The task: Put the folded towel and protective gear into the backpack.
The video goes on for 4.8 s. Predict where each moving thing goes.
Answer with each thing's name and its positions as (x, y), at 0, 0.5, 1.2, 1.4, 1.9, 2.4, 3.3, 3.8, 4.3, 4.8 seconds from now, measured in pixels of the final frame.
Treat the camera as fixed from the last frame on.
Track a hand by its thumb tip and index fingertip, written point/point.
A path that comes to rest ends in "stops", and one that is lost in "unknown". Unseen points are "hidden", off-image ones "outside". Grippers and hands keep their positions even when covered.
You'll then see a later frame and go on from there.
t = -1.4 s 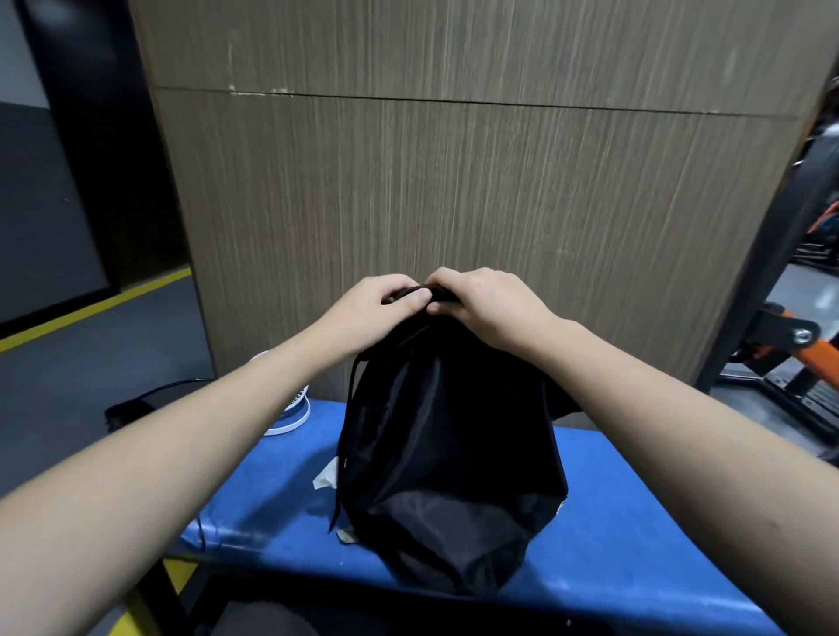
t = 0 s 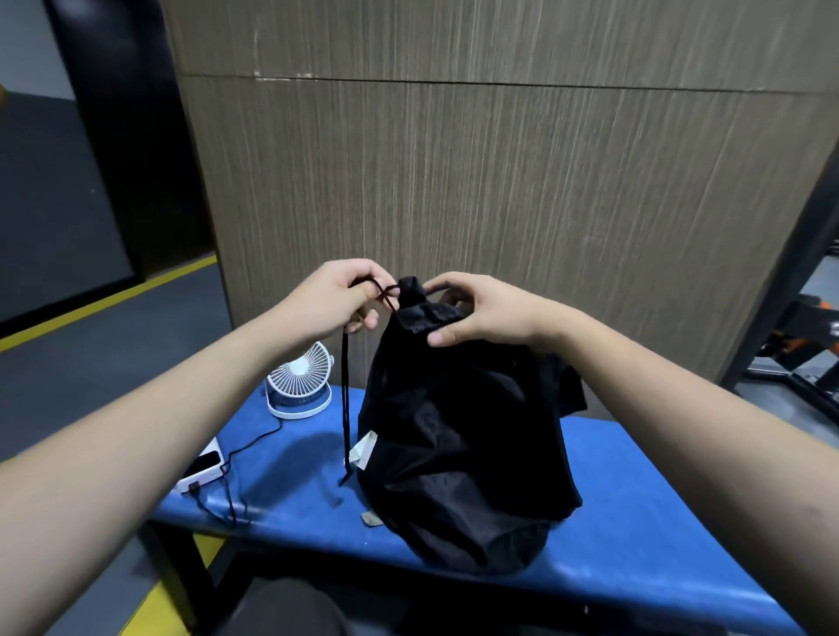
black drawstring backpack: (468, 433) (459, 434) (464, 441) (465, 444) (472, 449) (477, 457) stops
left hand: (375, 285)/(391, 295) (326, 290)/(364, 296) (396, 318)/(376, 334) (388, 307)/(373, 333) (360, 333)/(326, 343) (293, 371)/(275, 373) (410, 403)/(400, 368) (456, 377)/(447, 370) (426, 362)/(410, 364) (362, 368)/(353, 368)
right hand: (429, 343)/(420, 293) (409, 327)/(412, 320) (400, 321)/(391, 323) (411, 322)/(411, 333) (447, 342)/(463, 342) (485, 366)/(501, 363) (461, 377)/(477, 366) (457, 385)/(474, 369) (465, 371)/(488, 370) (491, 372)/(514, 376)

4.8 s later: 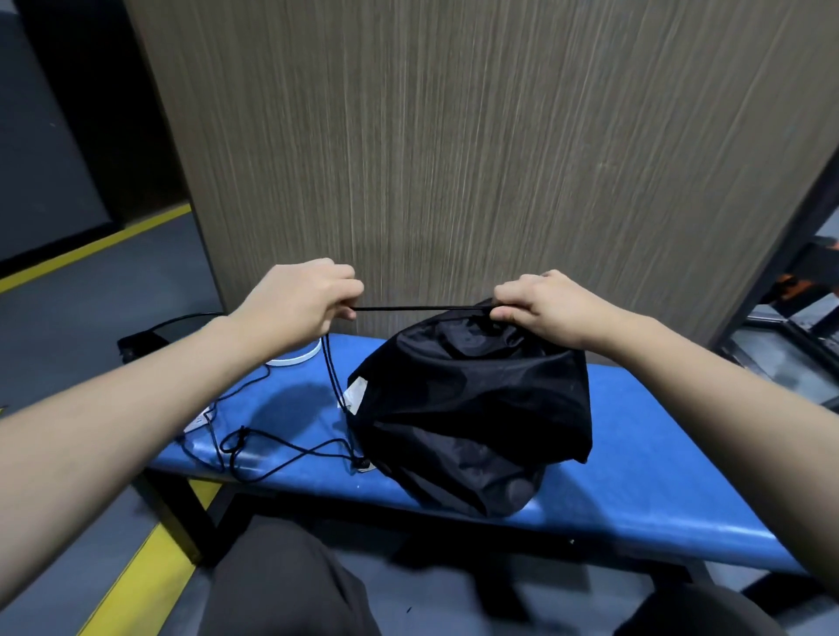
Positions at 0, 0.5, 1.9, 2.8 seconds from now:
black drawstring backpack: (469, 407) (459, 384) (411, 428) (299, 413)
left hand: (348, 308)/(338, 308) (413, 337)/(404, 279) (388, 440)/(378, 376) (271, 427)/(259, 360)
right hand: (490, 312)/(515, 316) (473, 258)/(490, 257) (453, 458)/(442, 383) (331, 433)/(318, 370)

